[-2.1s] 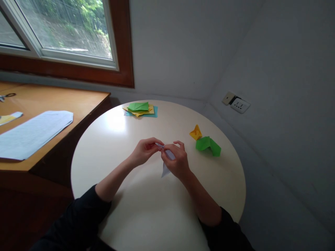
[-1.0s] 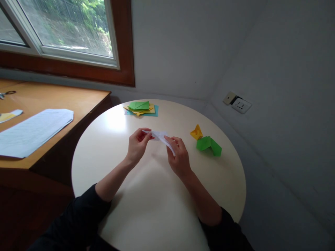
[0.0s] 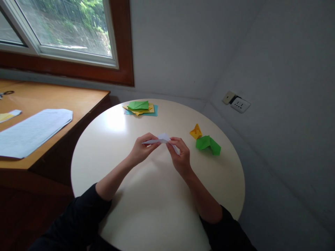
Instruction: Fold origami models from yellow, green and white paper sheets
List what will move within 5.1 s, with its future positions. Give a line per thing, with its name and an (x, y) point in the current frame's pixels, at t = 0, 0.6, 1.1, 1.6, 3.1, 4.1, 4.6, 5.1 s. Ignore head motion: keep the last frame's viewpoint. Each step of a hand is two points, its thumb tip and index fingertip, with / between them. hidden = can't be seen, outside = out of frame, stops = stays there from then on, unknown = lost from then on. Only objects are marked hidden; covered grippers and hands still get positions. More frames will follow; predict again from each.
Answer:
left hand: (162, 143)/(159, 144) (154, 138)/(154, 137) (156, 140)/(156, 137) (157, 140)/(156, 139) (158, 143)/(160, 141) (159, 145)/(157, 133) (161, 146)/(159, 136) (161, 144)/(158, 137)
right hand: (168, 144)/(166, 144) (171, 142)/(172, 134) (170, 143)/(169, 136) (172, 142)/(170, 136) (174, 143)/(172, 140) (165, 150)/(160, 148) (165, 153)/(160, 154) (171, 151)/(168, 141)

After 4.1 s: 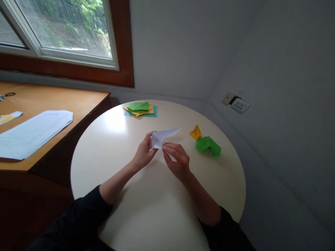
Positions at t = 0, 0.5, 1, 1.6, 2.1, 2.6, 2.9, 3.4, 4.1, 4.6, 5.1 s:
white origami paper: (160, 139) (161, 140) (158, 139) (161, 142) (163, 140) (163, 140) (163, 140) (163, 139) (166, 140) (166, 142) (167, 143)
left hand: (160, 146)/(157, 134) (162, 147)/(159, 137) (161, 145)/(159, 139) (162, 147)/(162, 149) (161, 144)/(161, 140) (156, 138)/(156, 142) (157, 140)/(157, 142) (159, 141)/(156, 139) (163, 145)/(165, 144) (165, 146)/(165, 144) (165, 146)/(162, 148)
right hand: (166, 151)/(160, 149) (165, 154)/(161, 155) (172, 152)/(169, 142) (165, 147)/(171, 136) (169, 145)/(172, 135) (171, 145)/(174, 135) (171, 144)/(173, 136) (168, 144)/(168, 139) (165, 146)/(164, 143) (166, 146)/(163, 146) (166, 147)/(164, 148)

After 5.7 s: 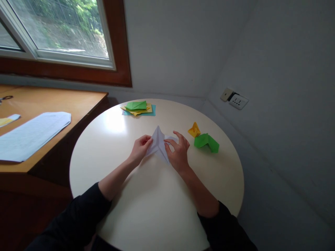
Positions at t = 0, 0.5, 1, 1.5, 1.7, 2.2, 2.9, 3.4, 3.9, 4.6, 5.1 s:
white origami paper: (160, 143) (157, 143) (157, 142) (158, 138) (157, 137) (157, 136) (157, 140) (155, 140) (153, 142) (153, 143) (153, 145)
left hand: (155, 139)/(155, 142) (155, 138)/(153, 140) (154, 138)/(153, 140) (152, 135)/(151, 137) (150, 133)/(150, 136) (149, 132)/(148, 134) (156, 140)/(155, 135) (153, 138)/(153, 135) (152, 138)/(153, 136) (153, 138)/(155, 138) (152, 135)/(156, 140)
right hand: (167, 143)/(164, 141) (163, 147)/(159, 146) (163, 148)/(160, 144) (164, 145)/(162, 140) (166, 144)/(164, 135) (167, 143)/(169, 129) (165, 145)/(166, 131) (166, 144)/(168, 130) (166, 143)/(169, 131) (164, 142)/(160, 143) (163, 143)/(162, 149)

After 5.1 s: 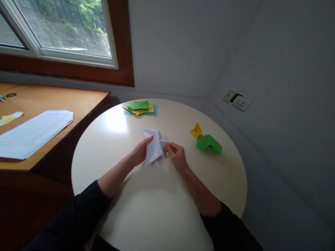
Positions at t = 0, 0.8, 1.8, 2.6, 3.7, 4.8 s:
white origami paper: (155, 146) (162, 139) (163, 138) (165, 137) (166, 136) (166, 139)
left hand: (154, 136)/(159, 140) (160, 144)/(152, 136) (156, 139)/(154, 144) (153, 138)/(154, 140) (154, 139)/(155, 141) (160, 143)/(156, 139)
right hand: (165, 144)/(164, 149) (174, 141)/(171, 142) (171, 142)/(168, 143) (176, 139)/(174, 142) (177, 138)/(177, 146) (174, 140)/(172, 144)

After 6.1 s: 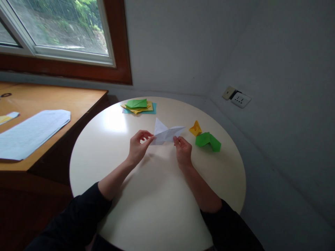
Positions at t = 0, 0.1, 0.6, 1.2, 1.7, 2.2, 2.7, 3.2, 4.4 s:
left hand: (155, 136)/(151, 136) (155, 136)/(151, 135) (156, 137)/(153, 131) (160, 143)/(161, 138) (159, 141)/(159, 139) (160, 143)/(159, 136) (159, 139)/(156, 137) (159, 141)/(155, 138) (157, 138)/(157, 140)
right hand: (175, 136)/(173, 142) (174, 137)/(173, 141) (170, 139)/(169, 137) (168, 141)/(166, 139) (163, 144)/(163, 145) (168, 141)/(168, 144) (169, 141)/(168, 142) (167, 142)/(164, 140) (161, 147)/(155, 139)

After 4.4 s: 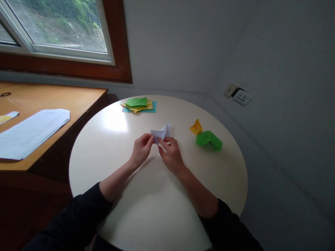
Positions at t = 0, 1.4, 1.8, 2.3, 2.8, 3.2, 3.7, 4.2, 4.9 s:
white origami paper: (162, 135) (162, 137) (163, 138) (160, 141) (159, 144) (156, 145) (154, 146) (157, 145) (162, 141)
left hand: (156, 137)/(156, 139) (156, 140)/(158, 144) (158, 142)/(161, 141) (156, 140)/(159, 140) (155, 137)/(158, 137) (154, 136)/(156, 132) (153, 137)/(156, 138) (157, 140)/(163, 137) (157, 141)/(161, 137)
right hand: (160, 146)/(155, 138) (163, 143)/(160, 142) (163, 142)/(161, 141) (165, 143)/(162, 138) (170, 143)/(169, 134) (167, 147)/(164, 140) (163, 151)/(160, 144) (162, 147)/(164, 142) (160, 147)/(175, 126)

